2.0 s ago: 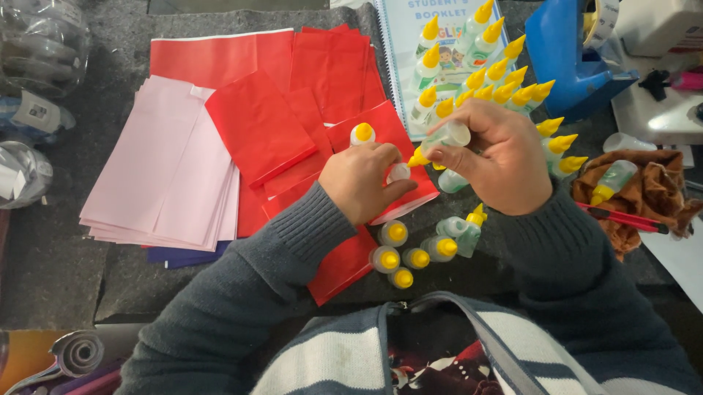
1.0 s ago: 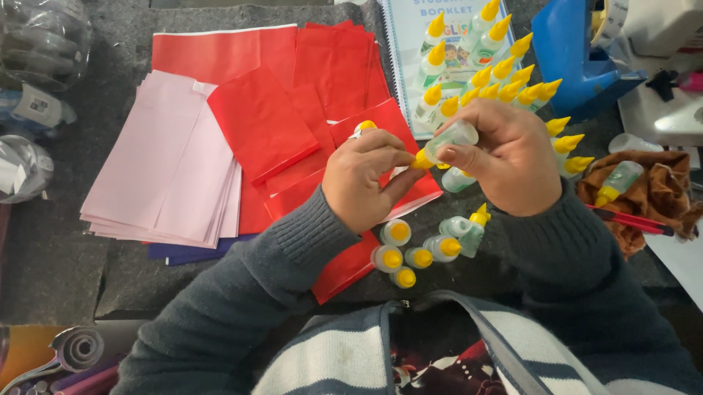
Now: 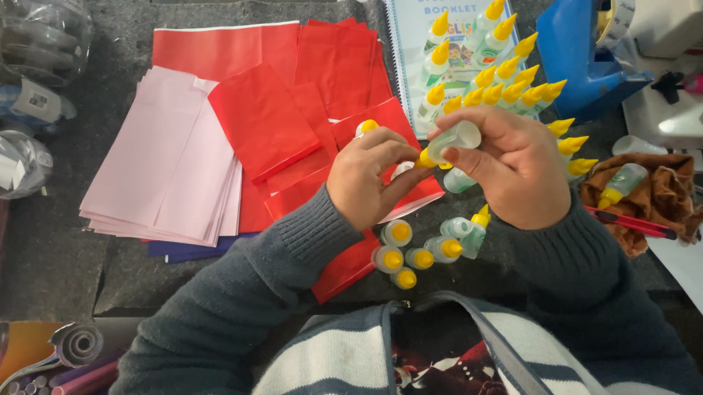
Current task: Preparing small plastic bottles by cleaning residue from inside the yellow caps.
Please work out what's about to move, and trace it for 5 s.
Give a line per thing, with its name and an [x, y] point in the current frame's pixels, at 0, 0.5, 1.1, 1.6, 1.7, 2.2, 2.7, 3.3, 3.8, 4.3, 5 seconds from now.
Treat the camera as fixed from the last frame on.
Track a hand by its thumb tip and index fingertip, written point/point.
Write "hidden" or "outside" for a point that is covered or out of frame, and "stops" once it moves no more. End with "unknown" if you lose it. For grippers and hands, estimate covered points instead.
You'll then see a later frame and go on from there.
clear plastic glue bottle: [455, 142] [452, 138] [453, 147] [455, 143] [457, 142] [457, 142] [452, 149] [447, 148] [451, 146] [446, 143] [435, 137]
left hand: [426, 177]/[416, 159] [427, 176]/[410, 163] [420, 178]/[416, 161] [423, 180]/[419, 163] [425, 181]/[422, 165] [426, 183]/[412, 166] [434, 183]/[424, 156] [429, 181]/[428, 164] [425, 183]/[430, 162] [424, 175]/[428, 139] [428, 165]/[431, 122]
right hand: [447, 152]/[441, 126] [444, 156]/[442, 117] [445, 166]/[438, 132] [446, 159]/[449, 127] [448, 155]/[457, 128] [447, 154]/[456, 129] [438, 157]/[441, 138] [461, 153]/[443, 117] [446, 158]/[441, 143] [436, 154]/[445, 137] [429, 142]/[438, 132]

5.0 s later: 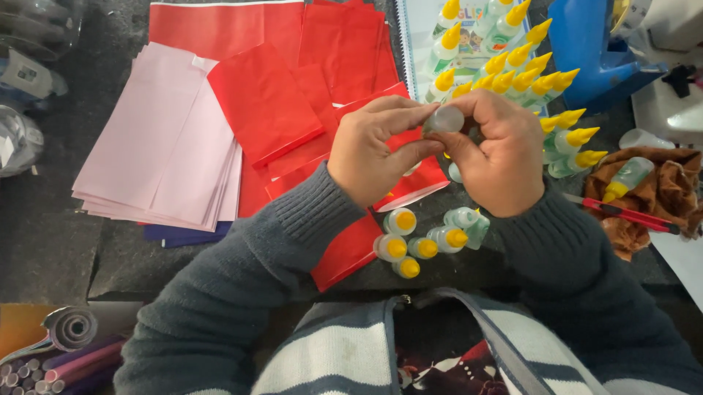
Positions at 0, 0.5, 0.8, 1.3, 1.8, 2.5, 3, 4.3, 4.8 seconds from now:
clear plastic glue bottle: [444, 122] [443, 122] [460, 113] [481, 113] [467, 152] hidden hidden [413, 154] hidden
yellow nozzle cap: hidden hidden hidden [444, 133] [437, 149] [436, 189] [437, 193] [438, 148] [454, 151]
left hand: [436, 151]/[440, 105] [431, 150]/[437, 104] [434, 144]/[437, 96] [432, 153]/[431, 133] [423, 159]/[424, 136] [429, 197]/[413, 183] [429, 184]/[402, 185] [436, 170]/[444, 135] [441, 181]/[437, 154]
right hand: [437, 127]/[447, 116] [436, 124]/[447, 114] [446, 124]/[460, 110] [479, 122]/[484, 100] [430, 166]/[434, 129] [433, 208]/[419, 196] [427, 215]/[431, 193] [472, 134]/[466, 135] [427, 152]/[459, 164]

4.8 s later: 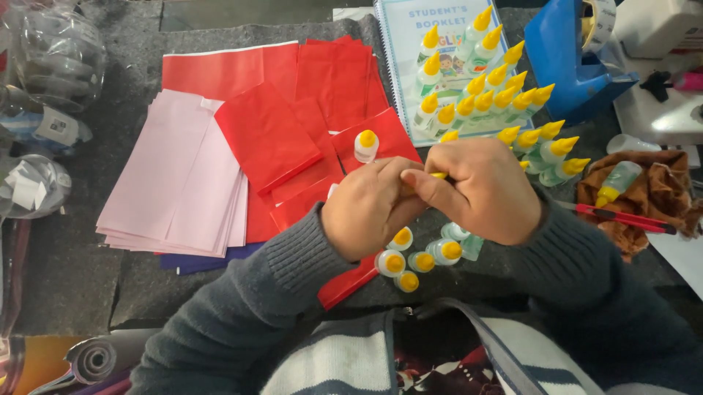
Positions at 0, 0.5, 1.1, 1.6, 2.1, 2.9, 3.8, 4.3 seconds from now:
yellow nozzle cap: [436, 177] [395, 195] [401, 182] [405, 182] [409, 177] [409, 187] [405, 191] [406, 184]
left hand: [427, 205]/[421, 180] [408, 205]/[400, 195] [415, 199]/[405, 177] [422, 196]/[411, 179] [424, 190]/[412, 170] [422, 199]/[401, 186] [419, 212]/[426, 189] [419, 208]/[433, 174]
right hand: [410, 179]/[442, 188] [412, 183]/[429, 203] [446, 154]/[428, 163] [413, 171]/[424, 165] [421, 154]/[432, 157] [422, 184]/[438, 180] [483, 201]/[502, 186] [439, 208]/[448, 180]

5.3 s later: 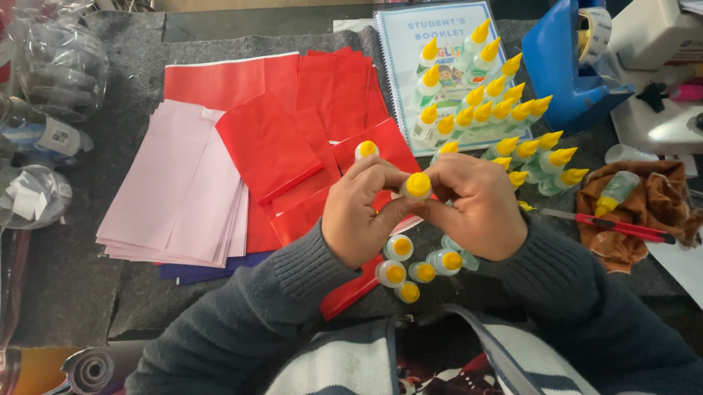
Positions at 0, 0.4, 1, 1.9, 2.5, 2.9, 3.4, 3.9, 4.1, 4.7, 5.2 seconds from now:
clear plastic glue bottle: [414, 190] [414, 190] [408, 188] [415, 207] [408, 232] [397, 242] [402, 227] [402, 223] [402, 224] [408, 218] [384, 201]
yellow nozzle cap: [417, 184] [417, 185] [414, 182] [441, 188] [439, 225] [427, 234] [428, 221] [430, 215] [430, 218] [439, 202] [440, 197]
tiny yellow tip cover: hidden hidden hidden [453, 184] [461, 218] hidden hidden hidden hidden hidden hidden
left hand: [417, 202]/[409, 183] [415, 202]/[406, 185] [412, 205]/[412, 171] [431, 223]/[425, 191] [418, 252]/[435, 255] [396, 245]/[408, 263] [408, 244]/[421, 243] [411, 242]/[436, 224] [408, 238]/[427, 232] [410, 246]/[429, 221] [411, 219]/[408, 206]
right hand: [410, 207]/[418, 188] [408, 208]/[416, 189] [405, 210]/[421, 186] [419, 189]/[452, 201] [425, 247]/[445, 226] [435, 249]/[414, 222] [429, 240]/[417, 207] [432, 235]/[417, 202] [436, 232]/[422, 208] [451, 210]/[438, 190] [452, 206]/[442, 186]

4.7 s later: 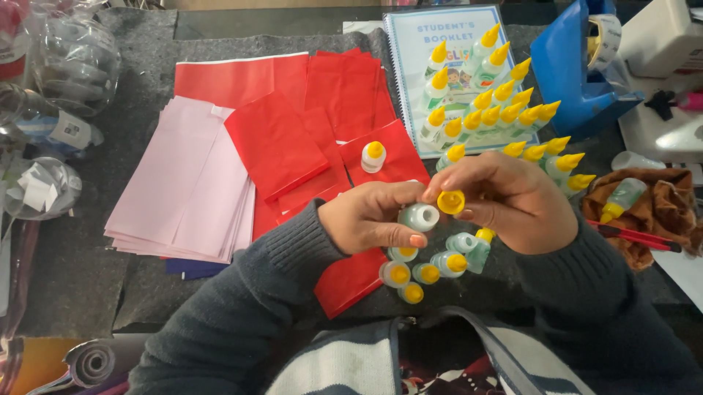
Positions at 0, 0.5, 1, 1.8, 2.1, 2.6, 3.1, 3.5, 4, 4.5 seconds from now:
clear plastic glue bottle: [417, 217] [394, 200] [388, 201] [393, 201] [394, 198] [394, 198] [392, 199] [391, 197] [390, 194] [392, 201]
yellow nozzle cap: [450, 202] [451, 197] [428, 195] [419, 185] [418, 185] [420, 189] [420, 185] [420, 185] [418, 182] [422, 190]
tiny yellow tip cover: hidden hidden hidden hidden [519, 187] [540, 221] [512, 227] [517, 232] stops
red craft knife: [627, 235] [627, 235] [627, 235] [627, 235] [627, 235] [627, 235] [627, 235] [627, 235] [615, 220] [598, 216]
left hand: [419, 245]/[438, 221] [421, 219]/[418, 205] [429, 215]/[428, 186] [422, 201]/[426, 166] [423, 200]/[423, 175] [428, 205]/[422, 181] [423, 200]/[433, 170] [421, 199]/[431, 171] [421, 197]/[428, 169] [417, 206]/[435, 177]
right hand: [462, 211]/[450, 190] [462, 207]/[454, 186] [443, 204]/[440, 182] [450, 198]/[432, 168] [516, 205]/[496, 182] [526, 227]/[540, 213] [508, 235]/[518, 221] [561, 219]/[571, 210] [606, 203]/[613, 203] [590, 224]/[592, 212]

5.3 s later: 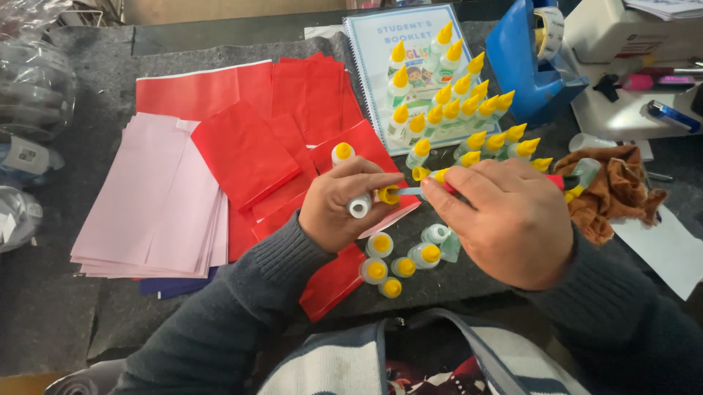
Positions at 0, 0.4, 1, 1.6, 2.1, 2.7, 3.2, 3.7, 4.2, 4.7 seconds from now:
red craft knife: [483, 187] [494, 187] [544, 200] [529, 157] [535, 170] [535, 190] [536, 196] [538, 202] [539, 208] [533, 171]
left hand: [392, 211]/[402, 180] [391, 211]/[401, 180] [387, 206]/[398, 176] [391, 223]/[400, 196] [390, 222]/[400, 192] [395, 218]/[403, 193] [393, 215]/[400, 188] [393, 212]/[398, 186] [391, 209]/[396, 183] [390, 220]/[394, 196]
right hand: [444, 212]/[425, 190] [447, 216]/[429, 191] [426, 209]/[417, 192] [428, 216]/[421, 205] [429, 210]/[419, 195] [415, 219]/[422, 214] [408, 206]/[414, 208] [407, 202]/[418, 204] [404, 199]/[420, 205] [415, 214]/[419, 208]

